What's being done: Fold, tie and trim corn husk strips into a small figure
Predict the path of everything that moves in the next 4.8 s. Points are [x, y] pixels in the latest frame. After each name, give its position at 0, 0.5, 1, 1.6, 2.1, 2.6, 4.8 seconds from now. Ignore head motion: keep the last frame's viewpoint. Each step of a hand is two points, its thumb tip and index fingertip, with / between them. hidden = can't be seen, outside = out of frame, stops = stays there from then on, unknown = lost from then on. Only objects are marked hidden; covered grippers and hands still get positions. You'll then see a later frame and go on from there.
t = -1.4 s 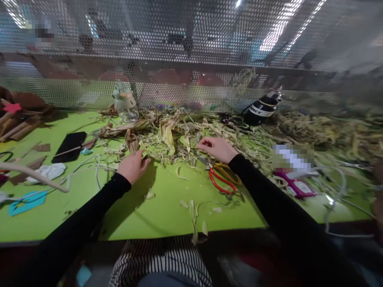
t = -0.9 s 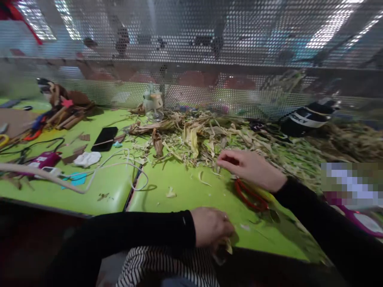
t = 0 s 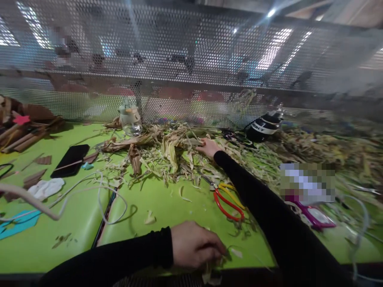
large yellowish corn husk clump: [171, 153] [171, 153] [171, 153] [171, 153] [171, 153] [171, 153] [150, 130]
narrow whitish corn husk strip: [193, 142] [207, 133] [199, 146] [208, 193] [225, 153] hidden hidden
left hand: [217, 253]/[226, 254] [189, 173]/[192, 168] [192, 164]/[191, 163] [214, 197]/[208, 201] [199, 196]/[196, 195] [190, 176]/[191, 171] [164, 140]/[160, 144]
right hand: [196, 146]/[199, 145] [209, 136]/[208, 135] [197, 142]/[199, 149] [204, 170]/[203, 167] [221, 152]/[227, 156] [177, 152]/[185, 156] [175, 230]/[179, 231]

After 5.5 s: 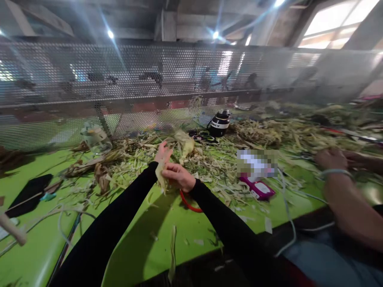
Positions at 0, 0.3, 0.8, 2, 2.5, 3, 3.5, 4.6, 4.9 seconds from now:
scissors with red and yellow handles: [190, 203] [190, 203] [190, 203] [190, 203] [190, 203] [190, 203] [190, 203] [191, 191] [192, 192]
wide pale green corn husk strip: [161, 175] [160, 172] [150, 182] [146, 176] [143, 177] [146, 173] [129, 162] [143, 183] [146, 178]
left hand: [174, 148]/[170, 143] [161, 164]/[161, 170] [148, 175]/[148, 172] [146, 176]/[144, 170] [145, 173]/[144, 172] [150, 184]/[148, 171] [119, 170]/[123, 161] [139, 170]/[140, 158] [138, 171]/[136, 160]
right hand: [161, 172]/[162, 175] [156, 168]/[160, 169] [145, 180]/[152, 182] [147, 176]/[151, 179] [145, 177]/[151, 179] [146, 177]/[152, 175] [209, 159]/[190, 153] [187, 188]/[194, 187] [189, 195]/[195, 190]

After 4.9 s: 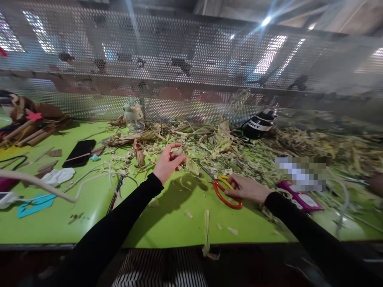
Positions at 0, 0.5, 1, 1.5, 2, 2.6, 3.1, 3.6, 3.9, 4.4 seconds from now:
scissors with red and yellow handles: [224, 189] [236, 174] [211, 168] [226, 184] [227, 192] [226, 194] [229, 190] [232, 185] [234, 184] [230, 186]
wide pale green corn husk strip: [190, 164] [188, 167] [193, 175] [181, 158] [186, 170] [187, 174] [184, 169] [189, 186] stops
left hand: [185, 155]/[181, 145] [183, 158]/[180, 145] [191, 165]/[187, 152] [177, 149]/[174, 139] [185, 159]/[185, 149] [188, 165]/[189, 154] [186, 163]/[185, 143] [193, 179]/[195, 151] [193, 179]/[196, 149] [194, 180]/[191, 146]
right hand: [225, 190]/[231, 187] [219, 179]/[227, 175] [197, 169]/[205, 164] [215, 190]/[221, 184] [215, 198]/[222, 192] [214, 202]/[225, 197] unknown

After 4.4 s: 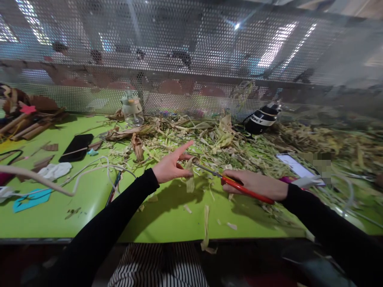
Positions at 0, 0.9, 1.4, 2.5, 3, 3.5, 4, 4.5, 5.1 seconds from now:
scissors with red and yellow handles: [232, 182] [230, 171] stops
wide pale green corn husk strip: [190, 182] [191, 180] [192, 166] [188, 162] [190, 163] [191, 164] [191, 163] [195, 164] [192, 163]
left hand: [194, 176]/[192, 140] [194, 172]/[187, 145] [189, 158]/[184, 144] [194, 164]/[188, 164] [194, 169]/[189, 168] [194, 170]/[190, 167] [195, 169]/[189, 166] [198, 172]/[192, 168] [194, 169]/[189, 169]
right hand: [219, 188]/[229, 187] [219, 175]/[228, 175] [193, 167]/[194, 170] [193, 173]/[191, 171] [191, 174]/[193, 176] [194, 171]/[195, 168] [194, 172]/[196, 175] [196, 171]/[198, 170] [195, 174]/[194, 175]

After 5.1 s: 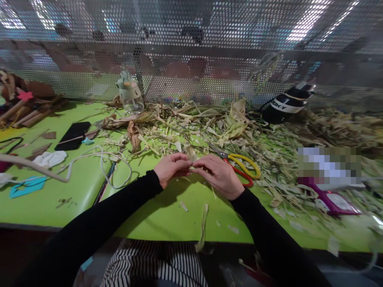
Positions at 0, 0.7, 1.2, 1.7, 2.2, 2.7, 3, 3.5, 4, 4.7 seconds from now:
wide pale green corn husk strip: [191, 155] [195, 157] [195, 157] [198, 152] [201, 153] [193, 157] [193, 156] [193, 158] [195, 158] [199, 159]
left hand: [194, 163]/[188, 162] [197, 165]/[190, 161] [193, 168]/[190, 159] [197, 164]/[192, 155] [197, 162]/[193, 152] [193, 165]/[191, 164] [194, 165]/[194, 164] [198, 167]/[192, 167] [195, 167]/[190, 168] [197, 168]/[194, 164]
right hand: [194, 168]/[194, 169] [197, 168]/[194, 171] [197, 168]/[196, 169] [198, 164]/[198, 166] [196, 164]/[205, 160] [199, 165]/[202, 162] [200, 166]/[197, 167] [200, 168]/[198, 169] [197, 163]/[198, 165] [197, 164]/[204, 157]

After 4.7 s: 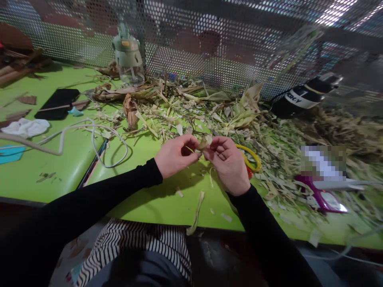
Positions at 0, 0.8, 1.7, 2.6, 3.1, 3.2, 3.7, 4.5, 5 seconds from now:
wide pale green corn husk strip: [205, 144] [211, 147] [203, 147] [200, 148] [203, 149] [200, 149] [204, 149] [195, 154] [195, 149]
left hand: [202, 154]/[198, 150] [202, 153]/[200, 152] [202, 146]/[196, 148] [203, 147]/[195, 147] [205, 148]/[196, 148] [204, 148]/[195, 149] [200, 147]/[197, 146] [197, 157]/[191, 153] [195, 149]/[193, 146]
right hand: [202, 149]/[210, 143] [204, 150]/[207, 150] [202, 151]/[204, 148] [202, 150]/[202, 149] [203, 150]/[204, 148] [202, 152]/[202, 149] [205, 148]/[203, 148] [199, 153]/[199, 154] [198, 154]/[201, 145]

